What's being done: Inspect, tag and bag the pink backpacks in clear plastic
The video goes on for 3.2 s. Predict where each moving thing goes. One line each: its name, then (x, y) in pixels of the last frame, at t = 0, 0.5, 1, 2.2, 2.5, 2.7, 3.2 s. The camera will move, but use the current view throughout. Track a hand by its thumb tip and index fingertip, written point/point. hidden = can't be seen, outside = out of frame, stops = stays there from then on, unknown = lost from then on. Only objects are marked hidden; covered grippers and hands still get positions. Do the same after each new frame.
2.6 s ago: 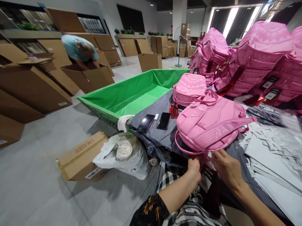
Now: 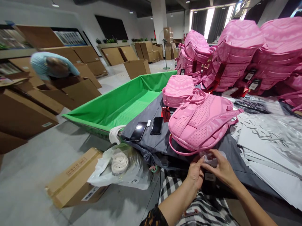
black and red hang tags: (209, 178) (207, 182) (207, 180) (208, 184) (207, 184) (206, 183) (202, 182)
translucent white wrapping sheet: (211, 159) (220, 184) (217, 181) (217, 184) (215, 185) (214, 183) (213, 181)

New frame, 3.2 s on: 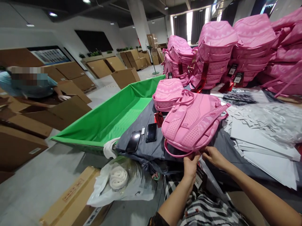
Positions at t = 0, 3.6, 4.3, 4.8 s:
pink backpack: (192, 122) (202, 130) (205, 134) (203, 131)
left hand: (201, 152)/(200, 150) (181, 89)/(178, 96) (221, 112)/(223, 110) (218, 114)/(222, 116)

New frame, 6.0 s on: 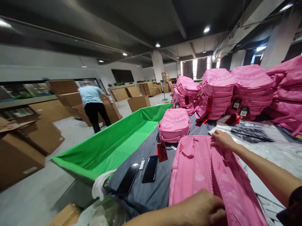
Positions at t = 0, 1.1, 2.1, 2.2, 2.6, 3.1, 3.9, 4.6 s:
pink backpack: (208, 181) (212, 202) (209, 186) (208, 183) (211, 188) (204, 180) (207, 180) (211, 199)
left hand: (224, 202)/(224, 212) (195, 160)/(196, 158) (216, 168)/(210, 157) (215, 167)/(210, 157) (212, 159)/(207, 151) (218, 212)/(214, 210) (206, 181)/(204, 168) (220, 185)/(214, 165)
right hand: (208, 142)/(212, 138) (217, 164)/(213, 160) (218, 148)/(215, 143) (219, 148)/(217, 144) (214, 160)/(211, 156) (199, 182)/(194, 173) (205, 222)/(204, 225) (216, 170)/(213, 166)

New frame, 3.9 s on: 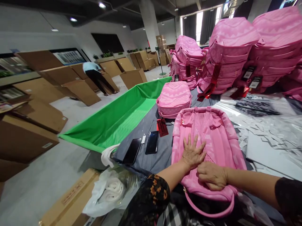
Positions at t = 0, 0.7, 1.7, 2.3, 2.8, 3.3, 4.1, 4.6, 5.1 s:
pink backpack: (207, 151) (208, 164) (207, 150) (208, 150) (212, 163) stops
clear plastic bag: (255, 107) (255, 107) (251, 107) (244, 110) (233, 117) (228, 138) (214, 138) (216, 127) (214, 110)
left hand: (206, 152)/(205, 140) (220, 155)/(216, 138) (217, 152)/(216, 136) (217, 150)/(216, 136) (213, 137)/(213, 136) (194, 152)/(189, 139) (176, 148)/(178, 144) (179, 132)/(174, 135) (179, 108)/(179, 109)
right hand: (204, 182)/(202, 184) (216, 142)/(213, 139) (225, 115)/(228, 115) (246, 95)/(250, 100) (217, 133)/(215, 132) (215, 120)/(211, 124) (259, 139)/(255, 136) (262, 134)/(271, 137) (249, 112)/(249, 117)

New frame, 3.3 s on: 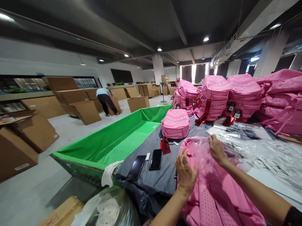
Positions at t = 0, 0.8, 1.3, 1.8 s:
clear plastic bag: (217, 148) (209, 150) (210, 142) (208, 131)
left hand: (195, 163)/(190, 152) (180, 160)/(181, 157) (181, 148)/(177, 151) (181, 129)/(181, 130)
right hand: (208, 136)/(206, 140) (242, 154)/(239, 152) (244, 150)/(251, 152) (232, 134)/(234, 137)

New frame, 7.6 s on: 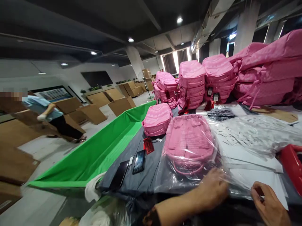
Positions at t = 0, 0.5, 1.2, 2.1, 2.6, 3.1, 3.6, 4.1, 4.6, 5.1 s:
clear plastic bag: (193, 154) (194, 157) (195, 162) (198, 156) (193, 151) (194, 152) (195, 149) (191, 152) (189, 149) (190, 150)
left hand: (223, 185)/(228, 177) (149, 189)/(152, 191) (146, 210)/(147, 212) (149, 195)/(153, 188) (147, 175)/(154, 179) (182, 178)/(176, 168) (183, 162)/(180, 168) (185, 162)/(179, 169) stops
right hand: (250, 187)/(251, 187) (255, 197)/(264, 202) (273, 214)/(276, 213) unknown

